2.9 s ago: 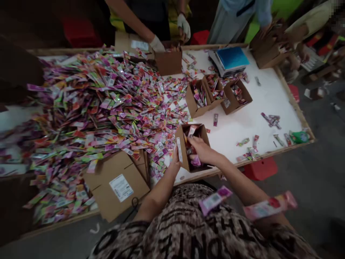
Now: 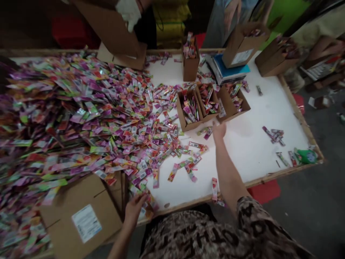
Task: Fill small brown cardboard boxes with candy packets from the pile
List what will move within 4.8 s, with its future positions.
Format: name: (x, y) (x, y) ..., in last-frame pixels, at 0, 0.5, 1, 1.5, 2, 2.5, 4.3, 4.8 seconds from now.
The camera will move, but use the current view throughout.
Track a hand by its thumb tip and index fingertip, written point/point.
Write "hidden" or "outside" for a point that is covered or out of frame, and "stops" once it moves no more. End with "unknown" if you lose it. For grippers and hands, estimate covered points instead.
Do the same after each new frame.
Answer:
small brown cardboard box with white label: (81, 219) (81, 219) (87, 216) (70, 233) outside outside (74, 228) (135, 197)
left hand: (149, 193)/(149, 195) (156, 208)/(158, 208) (78, 228)/(53, 238) outside outside outside (37, 247)/(37, 226) (122, 206)/(118, 204)
right hand: (216, 121)/(219, 123) (250, 99)/(253, 93) (149, 181)/(149, 180) (106, 210)/(106, 198) (39, 242)/(61, 211) (62, 235)/(65, 219) (140, 158)/(138, 153) (156, 132)/(162, 123)

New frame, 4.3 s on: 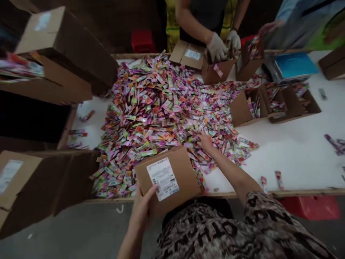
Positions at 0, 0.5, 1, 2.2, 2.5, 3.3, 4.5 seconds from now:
small brown cardboard box with white label: (167, 180) (197, 169) (200, 164) hidden hidden (216, 170) (218, 176)
bunch of colorful candy packets: hidden hidden (233, 148) (208, 163) (215, 169) (211, 164) (206, 169)
left hand: (156, 183)/(147, 172) (190, 176)/(182, 175) (192, 173)/(183, 173) (200, 178)/(194, 163) (209, 173)/(214, 158) unknown
right hand: (199, 142)/(196, 138) (210, 123)/(214, 116) (251, 140)/(256, 144) (217, 175)/(209, 162) (223, 181)/(219, 170) (217, 168)/(212, 162) (205, 178)/(207, 161)

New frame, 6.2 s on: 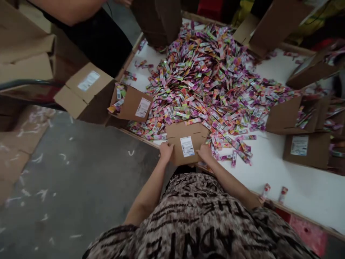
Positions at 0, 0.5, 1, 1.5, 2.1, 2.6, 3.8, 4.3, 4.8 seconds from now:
small brown cardboard box with white label: (187, 143) (188, 146) (187, 148) (188, 151) (191, 148) (191, 149) hidden (221, 156) (220, 166)
left hand: (172, 144)/(171, 146) (171, 118)/(164, 115) (170, 133)/(165, 119) (178, 144)/(181, 136) (187, 149)/(186, 148) (188, 164)/(196, 144) unknown
right hand: (197, 151)/(200, 145) (209, 142)/(209, 140) (214, 137)/(214, 135) unknown

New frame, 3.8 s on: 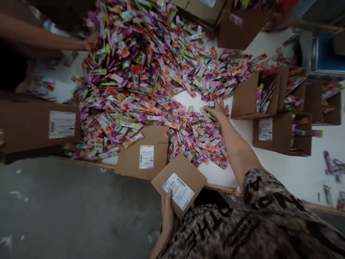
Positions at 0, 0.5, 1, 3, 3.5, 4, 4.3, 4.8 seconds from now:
small brown cardboard box with white label: hidden (184, 163) (182, 177) (186, 165) (193, 158) (206, 145) (210, 152) (208, 142)
bunch of colorful candy packets: hidden hidden hidden (200, 140) (186, 151) (205, 135) (211, 144) (209, 139)
right hand: (204, 109)/(214, 102) (187, 145)/(182, 143) (173, 173)/(167, 169) (202, 143)/(206, 136) (186, 163)/(186, 150) (199, 146)/(196, 140) (201, 155)/(196, 144) (205, 145)/(203, 139)

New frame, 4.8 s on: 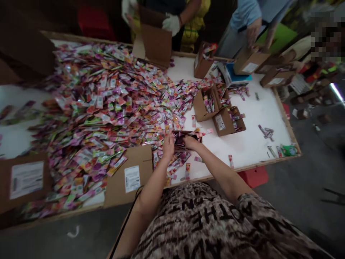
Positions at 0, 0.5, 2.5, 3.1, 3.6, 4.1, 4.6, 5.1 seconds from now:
small brown cardboard box with white label: (186, 141) (200, 144) hidden hidden hidden hidden hidden hidden
small brown cardboard box with white label: (129, 176) (129, 176) (129, 176) (130, 172) (122, 187) (130, 181) (129, 187) (132, 184)
bunch of colorful candy packets: (186, 139) (204, 143) hidden hidden hidden hidden hidden hidden
right hand: (185, 144)/(182, 141) (206, 156)/(200, 151) (210, 146)/(208, 144) (148, 176)/(147, 166) (137, 159)/(143, 143) (139, 175)/(138, 155) (143, 192)/(139, 184) (148, 168)/(144, 169)

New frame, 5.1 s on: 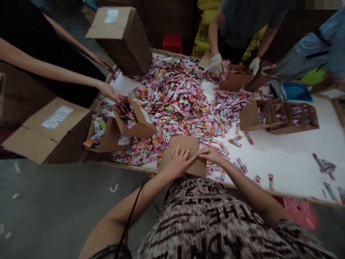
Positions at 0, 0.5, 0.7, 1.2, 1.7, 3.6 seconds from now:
small brown cardboard box with white label: (183, 163) (177, 162) (175, 160) (175, 157) (180, 152) (211, 159)
left hand: (189, 176)/(197, 155) (184, 168)/(178, 153) (181, 164)/(176, 151) (182, 162)/(173, 150) (181, 162)/(175, 148) (209, 159)/(200, 165)
right hand: (200, 153)/(196, 153) (165, 121)/(162, 111) (187, 124)/(185, 118) (210, 135)/(214, 126) (220, 103)/(227, 101) unknown

